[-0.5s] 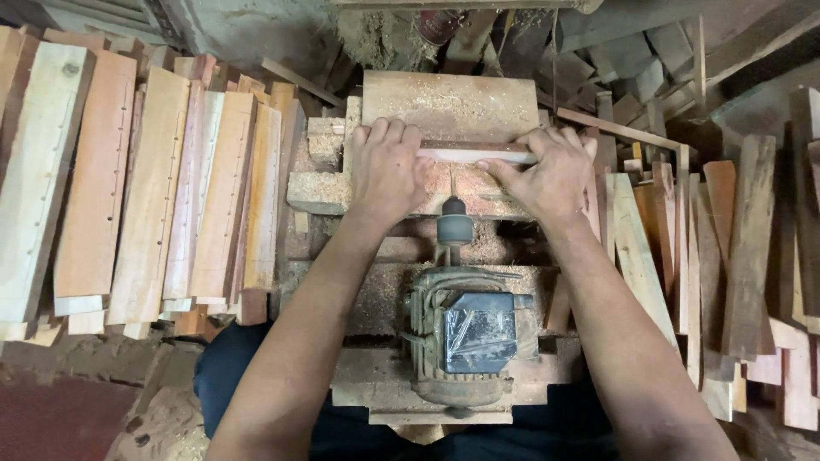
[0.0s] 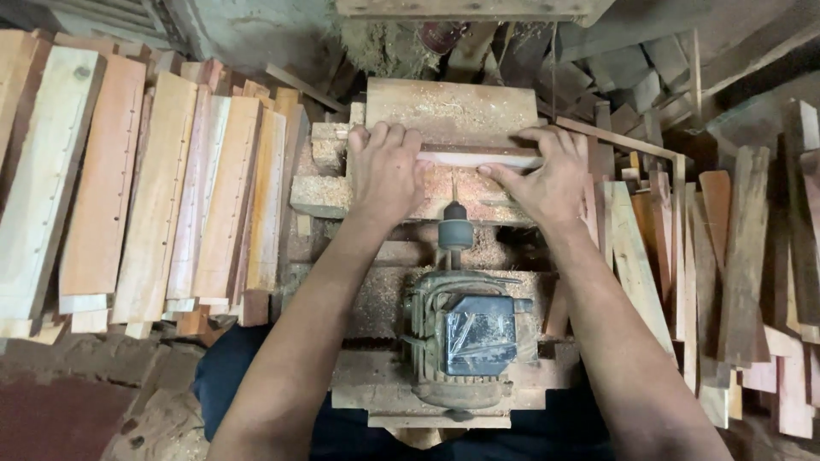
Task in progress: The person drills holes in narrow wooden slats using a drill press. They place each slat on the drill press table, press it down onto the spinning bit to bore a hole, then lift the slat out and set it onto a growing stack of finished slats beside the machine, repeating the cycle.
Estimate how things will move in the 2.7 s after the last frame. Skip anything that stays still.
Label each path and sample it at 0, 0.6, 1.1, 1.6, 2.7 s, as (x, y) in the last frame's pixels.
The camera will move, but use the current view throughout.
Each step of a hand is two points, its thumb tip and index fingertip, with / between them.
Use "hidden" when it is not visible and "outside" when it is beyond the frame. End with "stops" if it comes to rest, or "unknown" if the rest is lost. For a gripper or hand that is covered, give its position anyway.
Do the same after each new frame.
narrow wooden slat with brown edge: (471, 158) (466, 155) (459, 159) (443, 153) (425, 152)
right hand: (480, 170)/(516, 136) (472, 167)/(502, 148) (472, 171)/(506, 151) (477, 166)/(504, 149) (477, 163)/(498, 140)

